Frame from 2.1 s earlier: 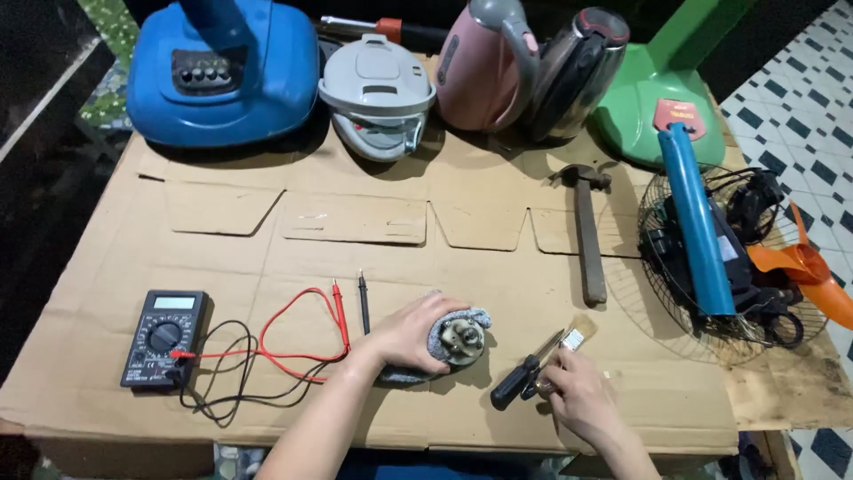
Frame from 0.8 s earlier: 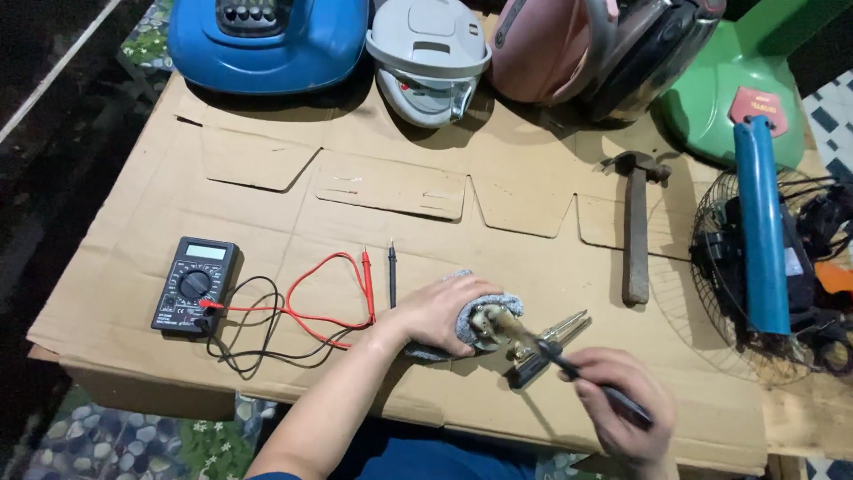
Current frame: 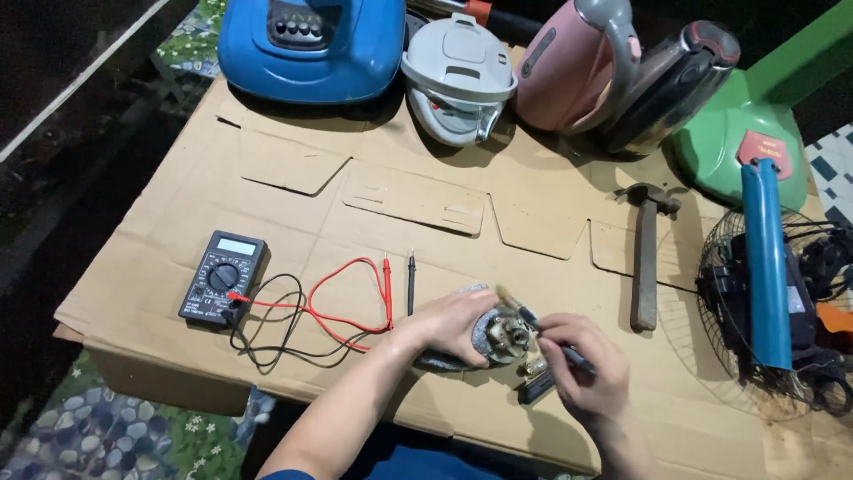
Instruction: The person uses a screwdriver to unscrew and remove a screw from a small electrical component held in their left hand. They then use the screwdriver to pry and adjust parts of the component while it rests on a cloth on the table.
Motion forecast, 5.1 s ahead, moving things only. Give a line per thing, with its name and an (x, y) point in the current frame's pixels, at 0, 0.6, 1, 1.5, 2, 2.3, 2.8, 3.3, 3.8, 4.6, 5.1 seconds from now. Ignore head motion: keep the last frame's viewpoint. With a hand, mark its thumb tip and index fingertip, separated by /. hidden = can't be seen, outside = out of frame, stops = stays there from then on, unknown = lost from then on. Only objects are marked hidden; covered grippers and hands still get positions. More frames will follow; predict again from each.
black-handled paintbrush: (546, 333) (578, 340) (589, 365) (578, 371) (553, 372) (598, 392) (620, 372) (645, 363) stops
black-handled screwdriver: (541, 383) (541, 383) (541, 383) (541, 383) (541, 383) (541, 383) (541, 383) (562, 376) (620, 358) (622, 354) (604, 350)
right hand: (540, 348)/(543, 343) (583, 348)/(587, 347) (588, 376)/(591, 373) (579, 386)/(580, 371) (548, 379)/(552, 376) (596, 401)/(600, 391) (597, 405)/(592, 381) (535, 394)/(533, 375) (646, 356)/(637, 369) (625, 354)/(605, 364) (586, 332)/(580, 355)

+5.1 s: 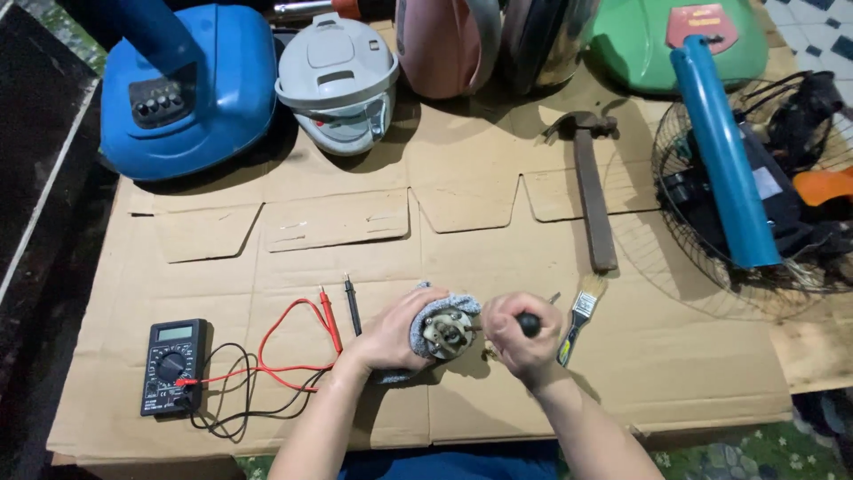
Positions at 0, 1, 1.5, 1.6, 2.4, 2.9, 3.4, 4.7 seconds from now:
gray cloth: (417, 333) (414, 333) (414, 330) (415, 328) (420, 334) (416, 337) (410, 335) (435, 325)
black-handled screwdriver: (510, 327) (517, 320) (521, 332) (520, 341) (524, 330) (480, 392) (525, 338) (511, 392)
left hand: (428, 362)/(446, 297) (421, 363)/(446, 300) (426, 360)/(441, 297) (425, 361)/(441, 296) (435, 365)/(440, 298) (429, 369)/(442, 302) (424, 375)/(436, 302) (432, 380)/(435, 287)
right hand: (494, 311)/(502, 335) (497, 322)/(509, 331) (520, 308)/(519, 321) (522, 325)/(521, 333) (526, 301)/(532, 302) (445, 393)/(460, 401) (545, 333)/(529, 328) (530, 390)/(518, 395)

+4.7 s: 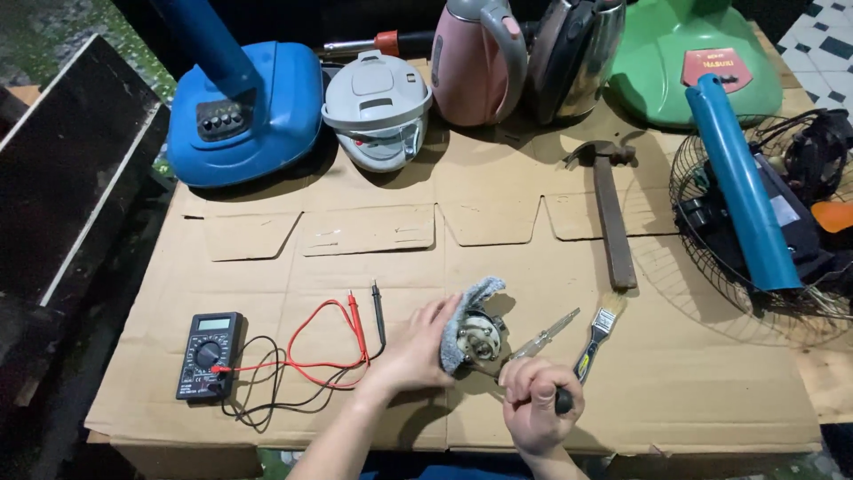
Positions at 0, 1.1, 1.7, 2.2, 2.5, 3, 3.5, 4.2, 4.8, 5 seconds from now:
gray cloth: (456, 329) (453, 335) (446, 337) (413, 299) (409, 308) (425, 317) (428, 328) (436, 318) stops
black-handled screwdriver: (529, 389) (537, 387) (546, 374) (563, 345) (567, 350) (556, 337) (543, 342) (541, 341) stops
left hand: (450, 382)/(457, 293) (454, 401)/(448, 315) (459, 362)/(454, 294) (393, 306)/(404, 290) (421, 341)/(411, 291) (484, 379)/(457, 298) (451, 350)/(454, 309) (481, 373)/(466, 292) (470, 358)/(471, 293) (457, 364)/(468, 301)
right hand: (548, 386)/(536, 393) (555, 384)/(545, 392) (589, 368)/(567, 380) (548, 324)/(548, 327) (554, 329)/(554, 334) (593, 326)/(582, 333) (569, 321)/(563, 338) (568, 324)/(562, 341) (561, 340)/(553, 360) (582, 350)/(565, 362)

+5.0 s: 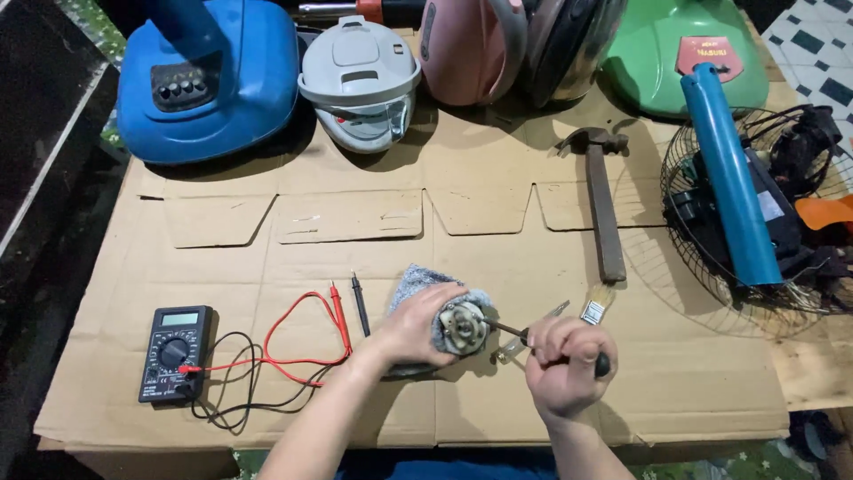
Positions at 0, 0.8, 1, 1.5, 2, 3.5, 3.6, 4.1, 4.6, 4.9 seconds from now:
gray cloth: (426, 304) (435, 310) (438, 309) (433, 307) (436, 333) (438, 310) (438, 309) (438, 309) (432, 306) (428, 301)
black-handled screwdriver: (546, 344) (555, 361) (559, 361) (551, 359) (549, 358) (547, 355) (548, 354) (536, 350) (516, 313) (511, 319)
left hand: (451, 354)/(465, 290) (443, 370)/(471, 291) (443, 363)/(449, 310) (461, 364)/(454, 286) (446, 377)/(469, 286) (454, 367)/(470, 294) (454, 370)/(470, 295) (450, 365)/(472, 296) (450, 362)/(474, 293) (449, 358)/(474, 286)
right hand: (595, 349)/(572, 358) (597, 344)/(583, 369) (594, 342)/(587, 365) (589, 341)/(577, 361) (579, 341)/(574, 360) (589, 360)/(572, 367) (594, 362)/(575, 367) (528, 359)/(542, 365) (493, 312)/(511, 323) (484, 311)/(489, 316)

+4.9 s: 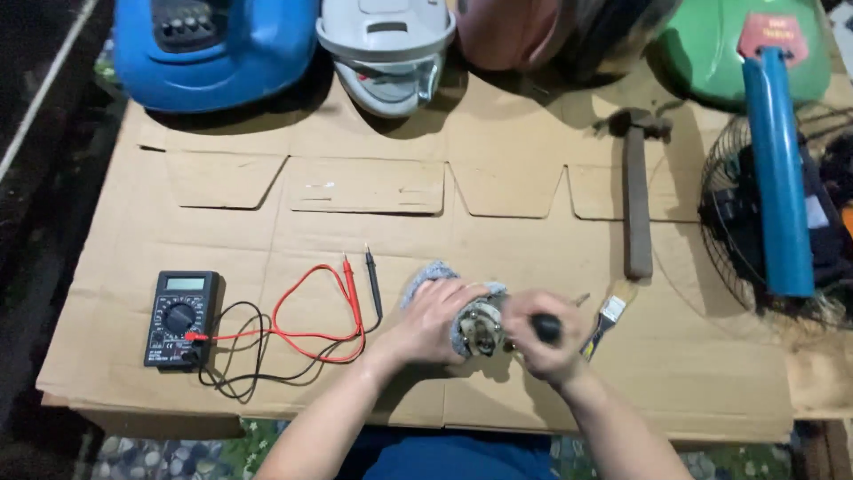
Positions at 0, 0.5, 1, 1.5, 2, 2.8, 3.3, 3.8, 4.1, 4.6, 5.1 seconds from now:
gray cloth: (440, 296) (442, 299) (442, 303) (446, 299) (442, 301) (449, 305) (454, 308) (445, 302) stops
black-handled screwdriver: (532, 328) (521, 331) (549, 342) (540, 304) (510, 350) (557, 360) (571, 341) (572, 383) (560, 369) (547, 381) (548, 360)
right hand: (504, 317)/(508, 323) (491, 335)/(506, 338) (585, 346)/(599, 319) (534, 275)/(544, 281) (475, 361)/(489, 350) (567, 372)/(559, 378) (575, 348)/(580, 355) (554, 396)/(568, 402) (545, 368)/(552, 383) (525, 358)/(527, 375) (524, 341)/(529, 367)

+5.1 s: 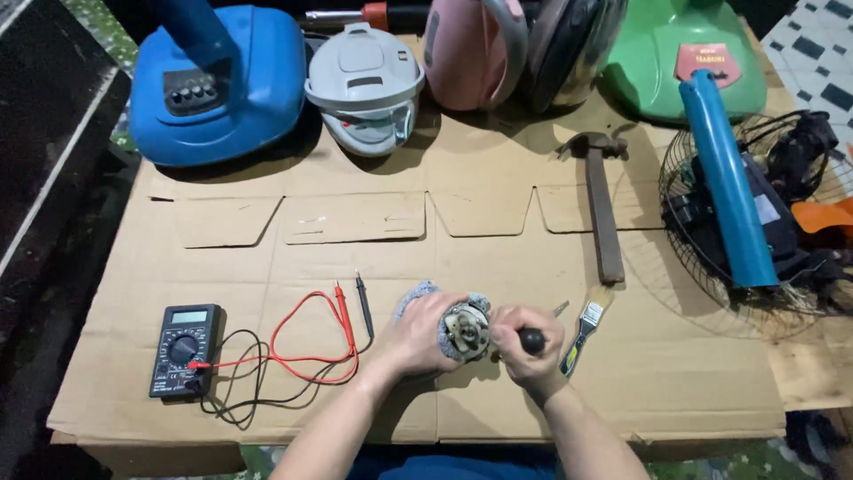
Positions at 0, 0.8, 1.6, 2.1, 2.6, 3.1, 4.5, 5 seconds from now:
black-handled screwdriver: (517, 339) (513, 322) (577, 350) (515, 333) (505, 335) (506, 336) (535, 342) (488, 322)
right hand: (493, 323)/(502, 348) (488, 317)/(504, 336) (606, 346)/(597, 368) (492, 342)/(510, 349) (479, 342)/(503, 350) (480, 340)/(506, 352) (533, 359)/(545, 362) (464, 320)/(477, 332)

